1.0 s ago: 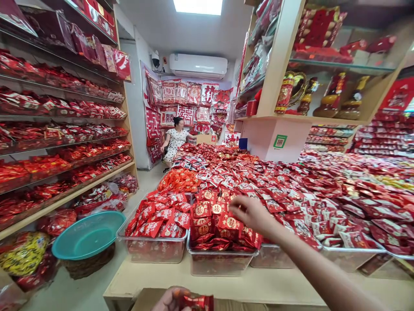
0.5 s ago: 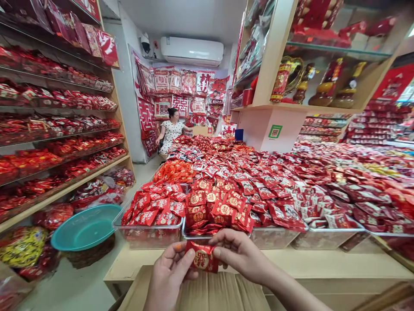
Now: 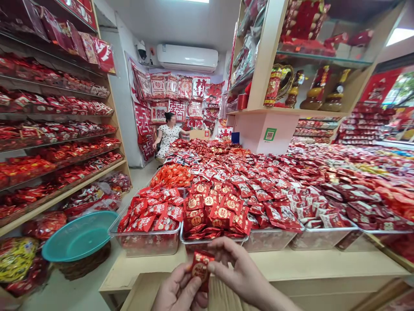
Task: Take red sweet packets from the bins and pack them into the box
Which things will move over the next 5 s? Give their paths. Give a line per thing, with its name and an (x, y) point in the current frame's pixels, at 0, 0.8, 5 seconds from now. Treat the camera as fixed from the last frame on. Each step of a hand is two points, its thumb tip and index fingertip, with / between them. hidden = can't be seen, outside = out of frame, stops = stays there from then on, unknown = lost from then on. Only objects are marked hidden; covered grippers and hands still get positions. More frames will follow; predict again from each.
left hand: (202, 274)/(204, 266) (200, 273)/(197, 253) unknown
right hand: (208, 266)/(208, 251) (215, 276)/(210, 255) outside

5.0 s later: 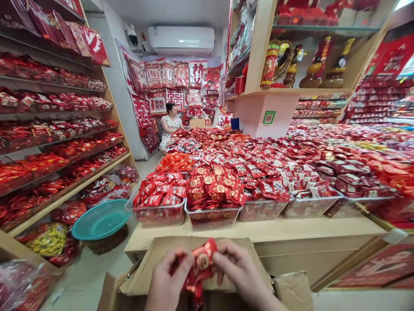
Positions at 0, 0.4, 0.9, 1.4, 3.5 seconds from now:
red sweet packet: (204, 258) (217, 240) (213, 240) (205, 230) hidden
right hand: (213, 264)/(210, 264) (221, 241)/(218, 239) (226, 239)/(223, 229) (210, 233)/(214, 230) (215, 203)/(211, 200)

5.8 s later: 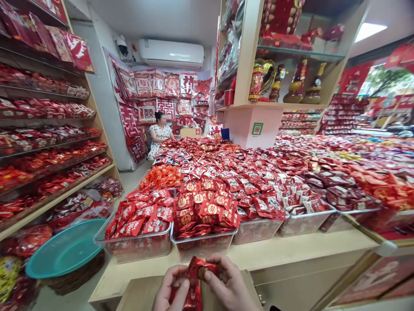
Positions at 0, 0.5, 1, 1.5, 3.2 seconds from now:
handful of red sweet packets: hidden (168, 285) outside outside hidden
red sweet packet: (203, 269) (236, 303) outside hidden hidden
right hand: (207, 273)/(206, 263) outside/(241, 291) outside outside (214, 168)/(214, 164)

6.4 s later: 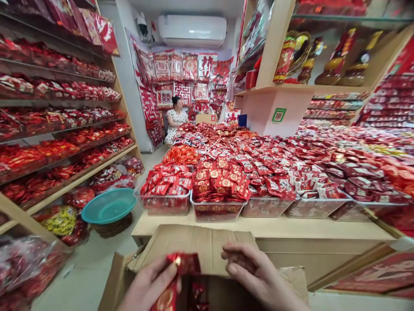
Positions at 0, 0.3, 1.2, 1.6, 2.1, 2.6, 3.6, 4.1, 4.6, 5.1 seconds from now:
red sweet packet: (184, 263) (212, 238) (215, 230) (213, 217) (220, 226) (214, 226) (194, 227) (200, 166) hidden hidden
handful of red sweet packets: (166, 299) (198, 281) (200, 261) (201, 253) (210, 255) (209, 254) hidden hidden (185, 247) (201, 252)
left hand: (181, 261)/(184, 256) (209, 241)/(213, 238) unknown
right hand: (230, 266)/(225, 249) (219, 233)/(218, 240) (224, 228)/(224, 230) (226, 235)/(213, 227) (224, 228)/(221, 223) (228, 223)/(221, 217) (199, 231)/(192, 217) (207, 169)/(200, 161) (207, 187)/(202, 186) (208, 224)/(208, 218)

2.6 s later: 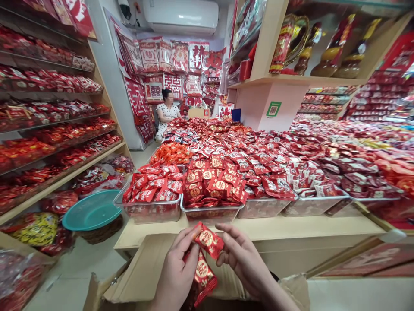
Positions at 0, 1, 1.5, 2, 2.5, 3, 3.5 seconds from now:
red sweet packet: (208, 240) (184, 244) (190, 168) hidden hidden hidden hidden
handful of red sweet packets: (202, 278) hidden hidden (174, 268) (192, 275) (195, 298) (199, 297)
red sweet packet: hidden hidden hidden hidden (201, 239) (201, 236) (210, 238)
right hand: (224, 236)/(216, 228) (190, 249)/(181, 231) (199, 172)/(190, 163) (198, 194)/(194, 193) (201, 241)/(200, 232) (213, 244)/(207, 238) (217, 234)/(218, 227)

